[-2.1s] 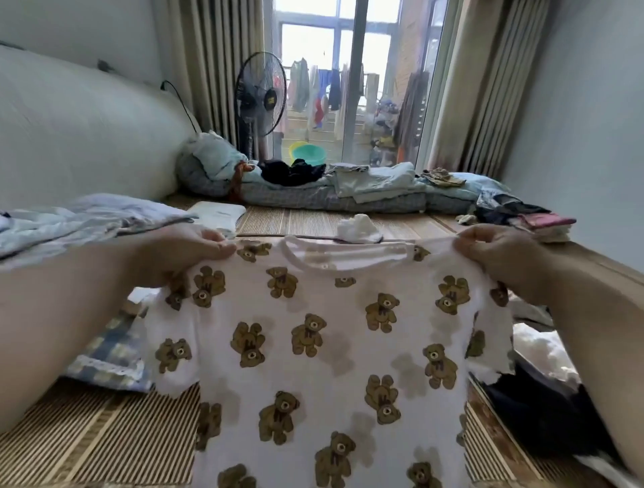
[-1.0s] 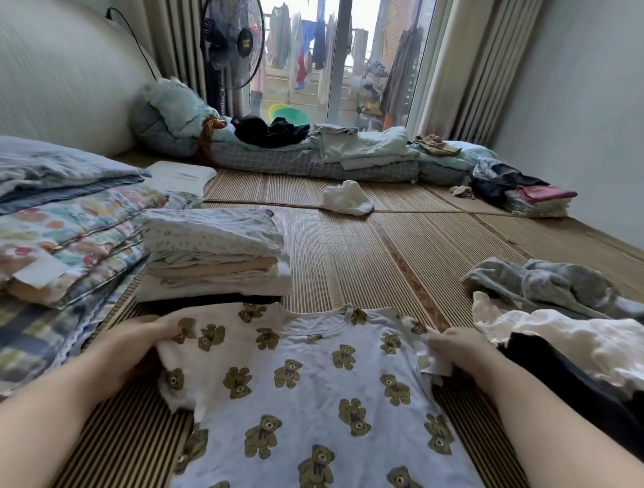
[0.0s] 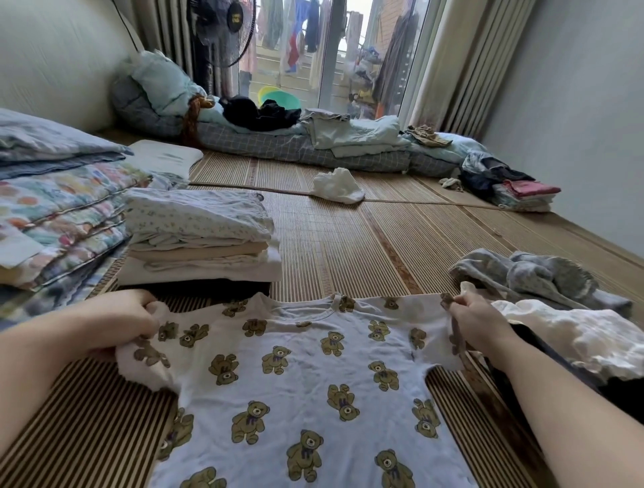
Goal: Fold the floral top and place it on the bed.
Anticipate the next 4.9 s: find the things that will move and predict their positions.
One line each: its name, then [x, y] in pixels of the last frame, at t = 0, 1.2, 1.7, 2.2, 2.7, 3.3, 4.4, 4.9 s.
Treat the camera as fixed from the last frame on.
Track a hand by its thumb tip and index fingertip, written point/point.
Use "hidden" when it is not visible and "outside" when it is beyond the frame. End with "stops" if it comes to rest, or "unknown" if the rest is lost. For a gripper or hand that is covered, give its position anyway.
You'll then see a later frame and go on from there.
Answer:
white teddy-bear print top: [305, 387] [313, 404] [308, 419] [311, 433] [299, 411] [307, 390] [323, 383] [319, 388]
left hand: [145, 334]/[160, 319] [240, 280]/[233, 254] [198, 381]/[221, 349] outside [215, 446]/[231, 379] [178, 429]/[241, 396] [252, 357]/[269, 355] [310, 362]/[306, 315]
right hand: [448, 302]/[446, 315] [399, 293]/[391, 291] [449, 393]/[443, 388] [481, 463]/[467, 470] [325, 436]/[362, 375] [329, 360]/[318, 334] [385, 386]/[362, 361] [339, 375]/[343, 342]

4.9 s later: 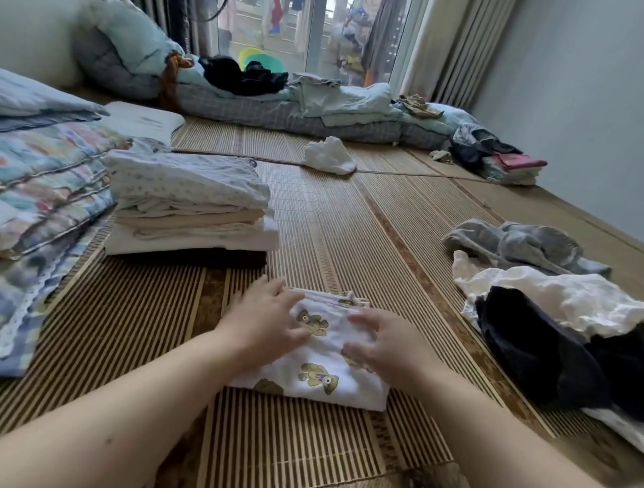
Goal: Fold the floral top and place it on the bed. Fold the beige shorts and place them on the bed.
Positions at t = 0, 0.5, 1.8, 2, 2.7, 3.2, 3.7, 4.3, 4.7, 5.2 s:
white teddy-bear print top: [317, 354] [311, 340] [349, 226] [348, 237] stops
beige shorts: [558, 297] [558, 297] [558, 297] [558, 297] [563, 298] [578, 238] [541, 185] [329, 333] [319, 355] [313, 324]
left hand: [312, 329]/[306, 284] [306, 375]/[304, 314] [372, 257]/[365, 215] [428, 293]/[422, 237] [556, 318]/[562, 280] [633, 184]/[641, 187] outside [209, 234]/[223, 248] [262, 350]/[266, 316] [288, 417]/[266, 399]
right hand: [342, 340]/[343, 309] [326, 351]/[318, 316] [375, 247]/[373, 212] [449, 280]/[447, 235] [627, 334]/[618, 297] [603, 289]/outside [585, 251]/[596, 258] [477, 252]/[468, 247] [378, 368]/[371, 355] [353, 372]/[362, 390]

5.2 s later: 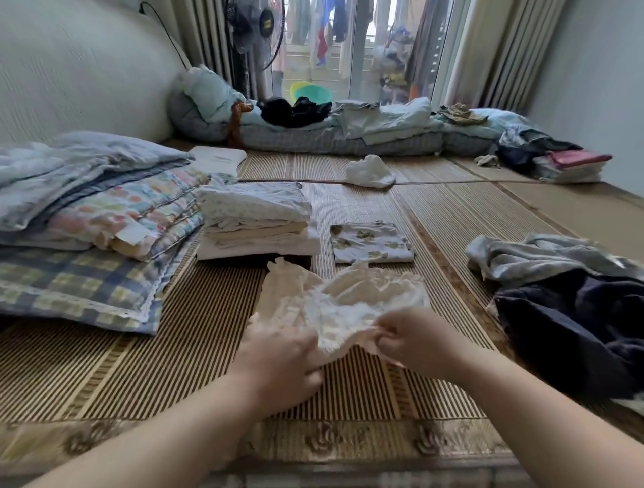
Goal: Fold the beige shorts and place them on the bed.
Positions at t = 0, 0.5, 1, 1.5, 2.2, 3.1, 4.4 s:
beige shorts: [344, 307] [366, 269] [326, 246] [341, 268] [397, 271] [363, 330] [358, 318]
left hand: [322, 367]/[307, 356] [280, 161]/[288, 161] [257, 66]/[264, 83] outside/[382, 61] [375, 165]/[375, 161] [330, 369]/[319, 363] [339, 303]/[311, 278]
right hand: [371, 339]/[379, 352] [419, 141]/[423, 161] [417, 64]/[442, 92] outside/[380, 66] [460, 117]/[416, 107] [405, 377]/[399, 372] [377, 304]/[402, 305]

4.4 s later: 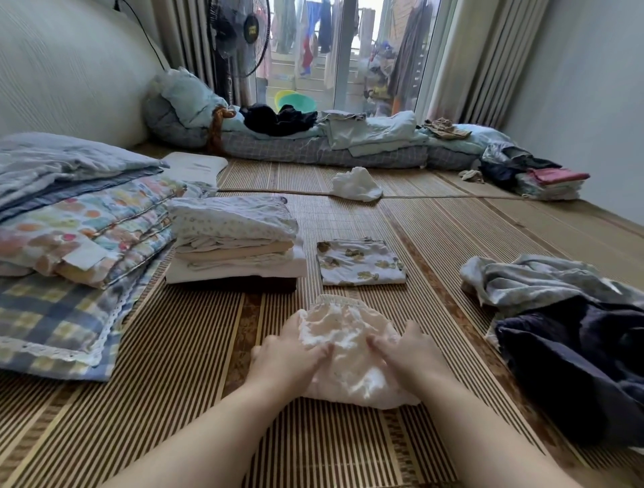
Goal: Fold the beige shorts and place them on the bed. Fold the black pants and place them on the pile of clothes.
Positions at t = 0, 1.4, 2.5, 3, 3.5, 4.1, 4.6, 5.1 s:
beige shorts: [349, 352] [374, 268] [374, 245] [381, 257] stops
black dotted pants: [576, 367] [576, 367] [576, 367] [576, 367] [590, 356] [621, 262] [483, 250] [352, 339]
left hand: [329, 338]/[297, 306] [343, 281]/[350, 233] [414, 276]/[403, 238] [571, 402]/[574, 338] [561, 312]/[568, 314] [622, 186]/[624, 105] [405, 313]/[389, 281] [329, 217]/[340, 179]
right hand: [371, 336]/[397, 336] [416, 269]/[399, 235] [413, 273]/[427, 236] [607, 398]/[620, 339] [627, 396]/[624, 378] outside outside [427, 280]/[421, 191]

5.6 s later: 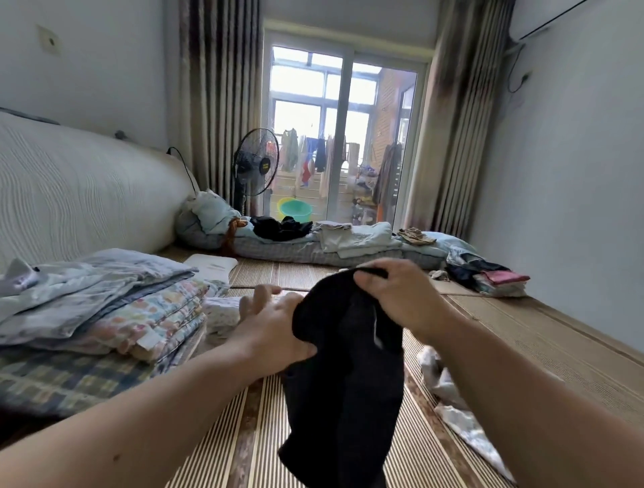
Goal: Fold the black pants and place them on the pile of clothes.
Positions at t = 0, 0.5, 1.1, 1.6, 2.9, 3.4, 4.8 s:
black dotted pants: [344, 377] [348, 313] [316, 343] [354, 350] [411, 328] [393, 349] [341, 434]
left hand: [317, 343]/[312, 303] [310, 185]/[298, 176] [348, 183]/[341, 202] [365, 219]/[337, 230] [325, 343]/[318, 325] [378, 242]/[383, 234] [312, 478]/[306, 462]
right hand: [353, 274]/[350, 280] [402, 206]/[399, 181] [338, 199]/[329, 212] [348, 224]/[351, 214] [421, 166]/[420, 163] [395, 195]/[395, 188] [374, 487]/[372, 458]

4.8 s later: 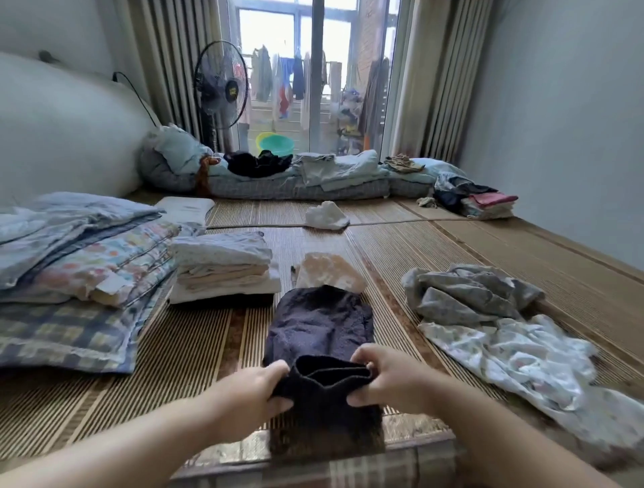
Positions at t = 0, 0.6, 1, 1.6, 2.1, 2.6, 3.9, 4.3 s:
black dotted pants: [322, 357] [320, 376] [322, 371] [323, 388] [320, 379] [319, 371] [315, 362] [316, 359]
left hand: [290, 400]/[284, 387] [283, 368]/[294, 368] [286, 399]/[307, 341] [286, 447]/[312, 411] [287, 463]/[310, 388] [291, 406]/[320, 387] [304, 354]/[296, 334] [287, 350]/[270, 321]
right hand: [351, 404]/[348, 378] [338, 354]/[332, 349] [349, 371]/[347, 343] [355, 404]/[341, 360] [345, 397]/[330, 354] [361, 433]/[334, 398] [319, 349]/[334, 333] [341, 348]/[364, 352]

